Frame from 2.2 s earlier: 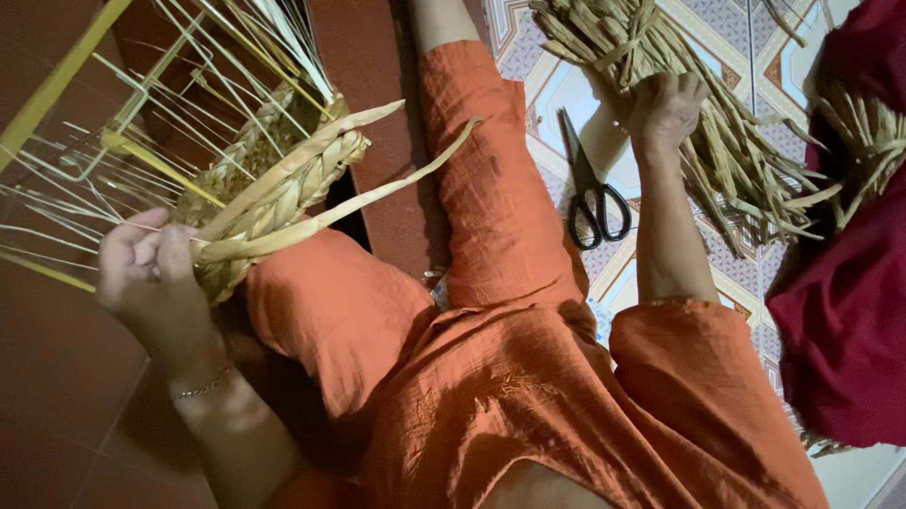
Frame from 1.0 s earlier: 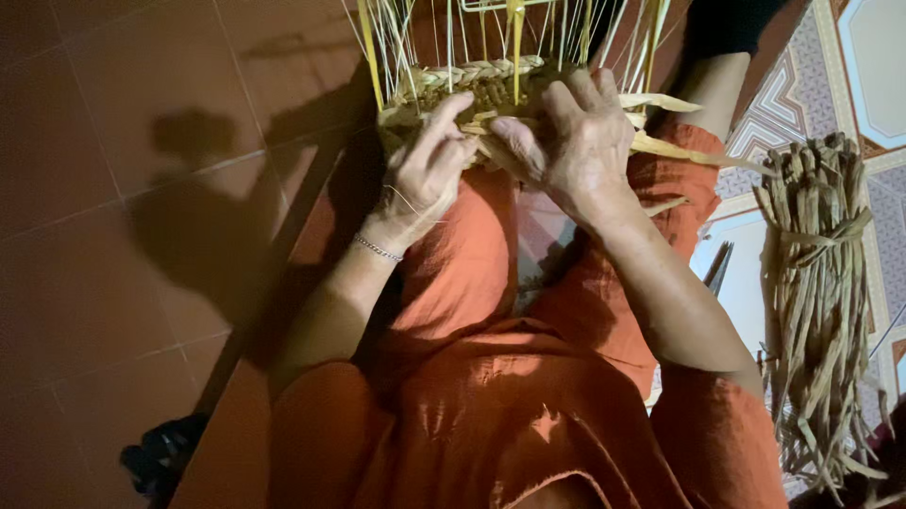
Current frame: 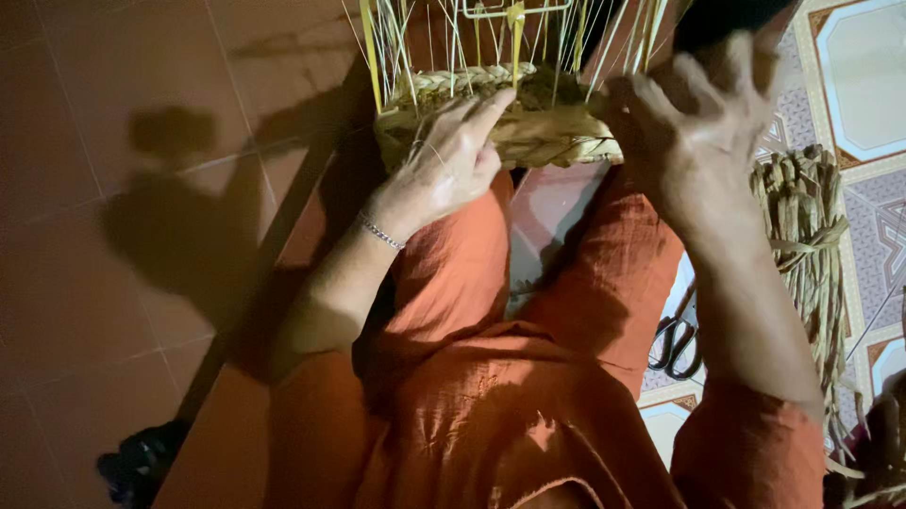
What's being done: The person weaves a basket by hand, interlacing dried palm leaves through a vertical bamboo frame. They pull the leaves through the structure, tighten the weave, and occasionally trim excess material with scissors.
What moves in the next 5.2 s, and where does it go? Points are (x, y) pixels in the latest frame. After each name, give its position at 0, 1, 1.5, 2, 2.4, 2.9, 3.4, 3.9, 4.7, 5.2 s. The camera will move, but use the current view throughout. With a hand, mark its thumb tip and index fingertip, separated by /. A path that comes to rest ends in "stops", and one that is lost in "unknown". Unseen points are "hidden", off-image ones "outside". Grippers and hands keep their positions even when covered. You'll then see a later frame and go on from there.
woven basket with upright frame: (498, 92) (500, 82) (500, 87) (495, 89) (493, 86) (509, 86) (492, 88) (484, 84) stops
dried palm leaf strand: (595, 97) (504, 37) (516, 61) (530, 65) (691, 138) (778, 140) (736, 102) (714, 117) (680, 182) hidden
left hand: (489, 135)/(501, 92) (520, 83)/(495, 92) (510, 79)/(501, 85) (507, 86)/(496, 91) (524, 72)/(511, 61) (519, 150)/(558, 102) (552, 116)/(535, 119) (515, 113)/(508, 114) (528, 144)/(543, 127) (530, 131)/(552, 102)
right hand: (601, 83)/(614, 61) (589, 86)/(583, 64) (590, 89)/(576, 106) (616, 107)/(598, 116) (620, 170)/(607, 158) (582, 119)/(600, 99) (605, 58)/(600, 48) (553, 97)/(605, 97) (565, 103)/(571, 92) (550, 148)/(564, 114)

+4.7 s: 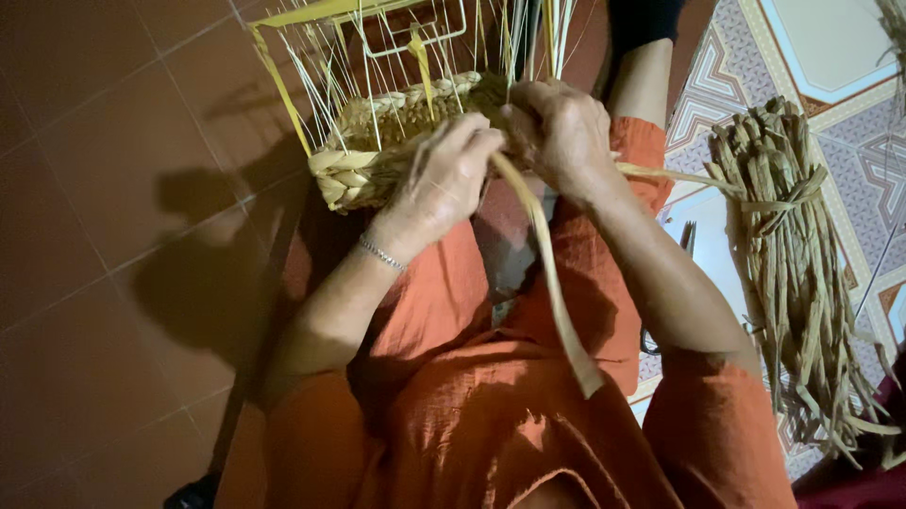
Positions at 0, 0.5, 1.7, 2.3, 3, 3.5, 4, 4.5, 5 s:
woven basket with upright frame: (422, 110) (424, 109) (439, 84) (469, 84) (439, 106) (426, 110) stops
dried palm leaf strand: hidden hidden hidden (797, 297) (608, 136) (659, 133) (632, 131) (629, 135) (720, 67)
left hand: (482, 155)/(491, 138) (484, 142)/(499, 112) (492, 111)/(492, 109) (504, 112)/(502, 110) (499, 134)/(495, 135) (492, 164)/(491, 158) (494, 121)/(487, 84) (536, 101)/(528, 116) (522, 146)/(532, 135)
right hand: (515, 111)/(518, 99) (501, 157)/(504, 124) (741, 183)/(750, 186) (781, 263)/(785, 278) (609, 134)/(619, 129) (517, 140)/(567, 117) (559, 139)/(593, 123) (578, 166)/(585, 155) (568, 120)/(561, 97)

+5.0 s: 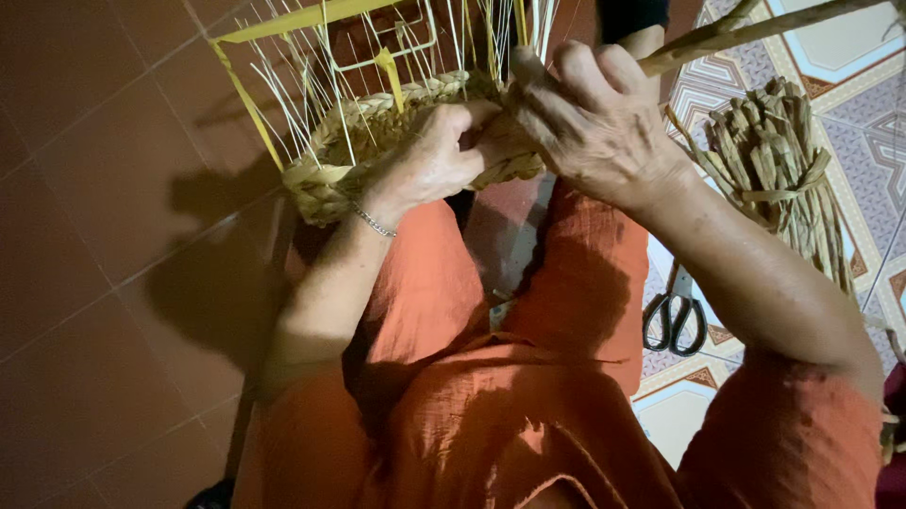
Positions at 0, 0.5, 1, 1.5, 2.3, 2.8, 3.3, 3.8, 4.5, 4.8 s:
woven basket with upright frame: (401, 119) (400, 115) (396, 110) (394, 108) (399, 111) (394, 110) (388, 122) (388, 107) (383, 111) (376, 109)
dried palm leaf strand: (687, 49) (694, 78) (657, 124) (633, 126) (566, 35) (521, 16) (551, 2) (492, 38) (559, 49) (620, 47)
left hand: (497, 144)/(508, 132) (496, 123)/(498, 111) (487, 113)/(474, 112) (492, 107)/(514, 77) (516, 127)/(507, 110) (490, 114)/(468, 70) (485, 133)/(485, 132) (493, 84)/(496, 81) (514, 90)/(507, 105) (501, 109)/(501, 102)
right hand: (536, 116)/(526, 94) (550, 95)/(556, 83) (532, 132)/(559, 124) (553, 204)/(551, 161) (548, 95)/(574, 64) (616, 14)/(645, 9) (515, 103)/(485, 61) (528, 90)/(515, 67) (619, 101)/(597, 115) (614, 80)/(600, 94)

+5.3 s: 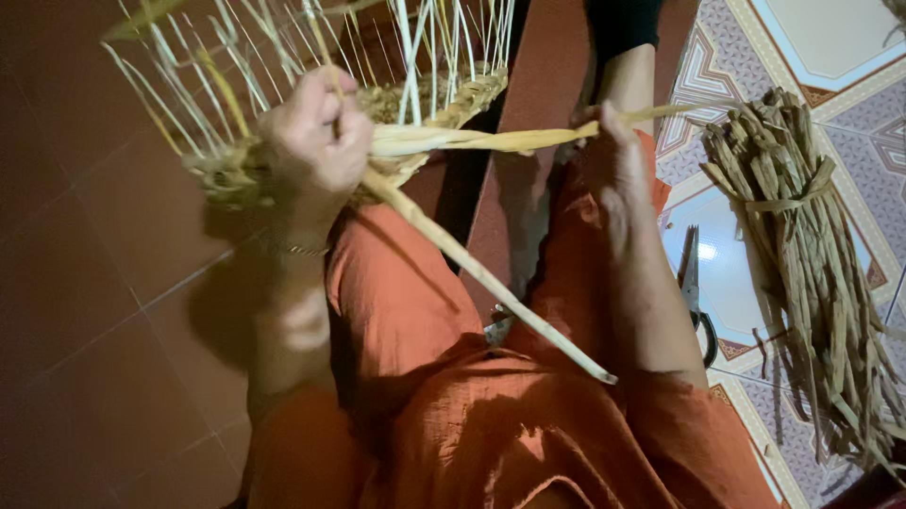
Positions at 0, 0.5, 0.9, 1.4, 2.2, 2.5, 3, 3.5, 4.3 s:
woven basket with upright frame: (340, 99) (421, 87) (510, 107) (534, 119) (515, 125) (512, 123) (507, 117) (495, 124) (510, 120)
dried palm leaf strand: (552, 137) (529, 101) (576, 159) (578, 165) (557, 139) (570, 211) (337, 132) (545, 152) (550, 156)
left hand: (342, 88)/(354, 90) (259, 142)/(266, 109) (352, 155)/(349, 147) (357, 162)/(345, 154) (386, 199)/(392, 190) (389, 203)/(396, 175) (378, 182)/(362, 169) (402, 223)/(394, 197) (405, 161)/(397, 166)
right hand: (610, 109)/(594, 113) (651, 48)/(638, 46) (724, 126)/(715, 120) (760, 151)/(735, 160) (423, 231)/(412, 225) (439, 207)/(442, 205) (431, 187)/(422, 164) (412, 228)/(399, 216) (443, 195)/(466, 193)

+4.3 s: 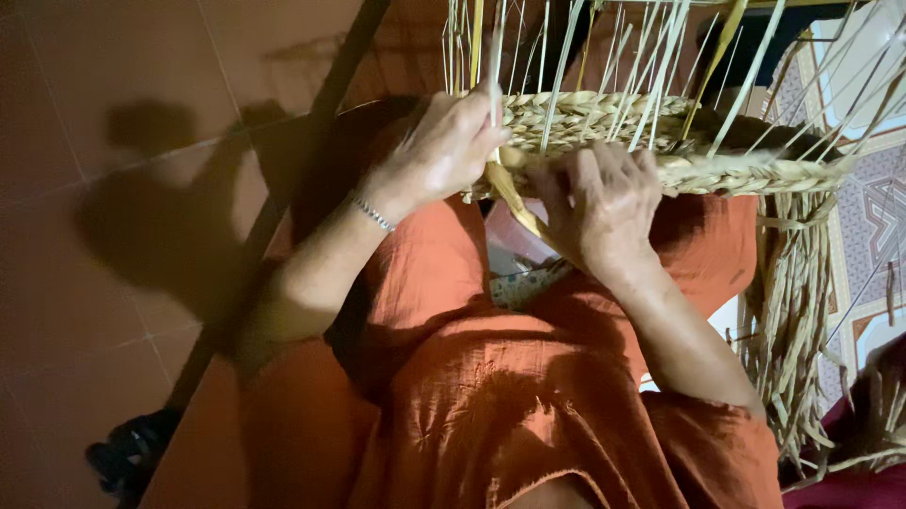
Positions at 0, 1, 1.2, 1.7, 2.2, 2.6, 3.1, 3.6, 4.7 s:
woven basket with upright frame: (640, 116) (651, 119) (650, 120) (662, 120) (669, 120) (672, 128) (665, 131) (682, 132) (671, 126)
left hand: (504, 122)/(494, 124) (443, 100)/(433, 94) (530, 124)/(530, 102) (496, 180)/(503, 159) (529, 142)/(537, 127) (517, 159)/(508, 152) (526, 131)/(546, 109) (550, 196)/(570, 173) (541, 129)/(538, 48)
right hand: (537, 170)/(566, 176) (568, 147)/(600, 153) (571, 150)/(595, 148) (583, 127)/(593, 111) (604, 152)/(614, 144) (560, 157)/(611, 167) (580, 218)/(607, 186) (609, 168)/(618, 165) (673, 180)/(702, 170)

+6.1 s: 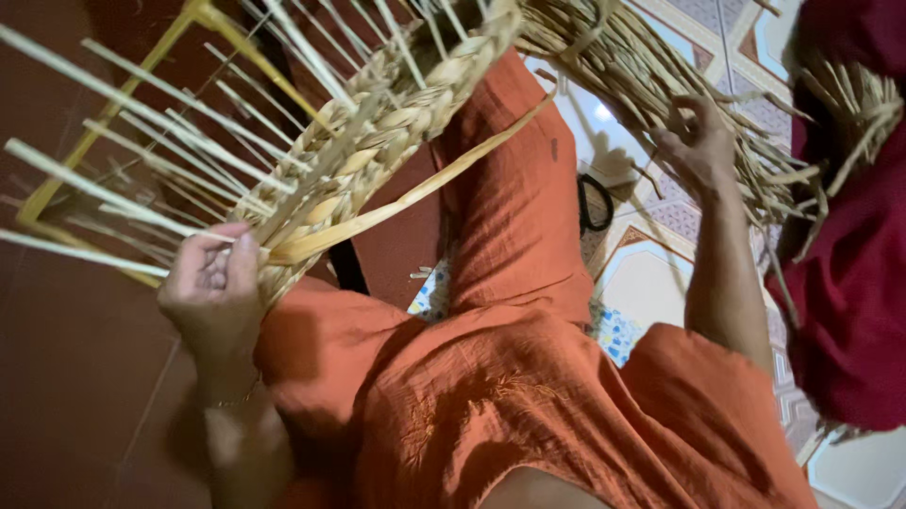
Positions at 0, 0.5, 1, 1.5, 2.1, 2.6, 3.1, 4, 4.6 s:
woven basket with upright frame: (311, 127) (301, 147) (287, 168) (305, 151) (325, 144) (306, 154) (309, 148) (322, 140) (325, 140)
dried palm leaf strand: (715, 163) (474, 162) (382, 159) (408, 181) (419, 180) (405, 82) (398, 112) (432, 133) (432, 140)
left hand: (243, 231)/(240, 227) (264, 259)/(249, 266) (278, 281)/(266, 287) (269, 223)/(255, 225) (296, 202)/(300, 216) (321, 250)/(306, 228) (286, 232)/(276, 217) (283, 225)/(267, 232) (302, 198)/(307, 190)
right hand: (672, 128)/(682, 114) (475, 178)/(478, 158) (273, 258)/(286, 224) (298, 241)/(305, 216) (373, 214)/(359, 203) (309, 188)/(301, 156) (342, 183)/(320, 171) (315, 209)/(357, 185) (386, 233)/(376, 211)

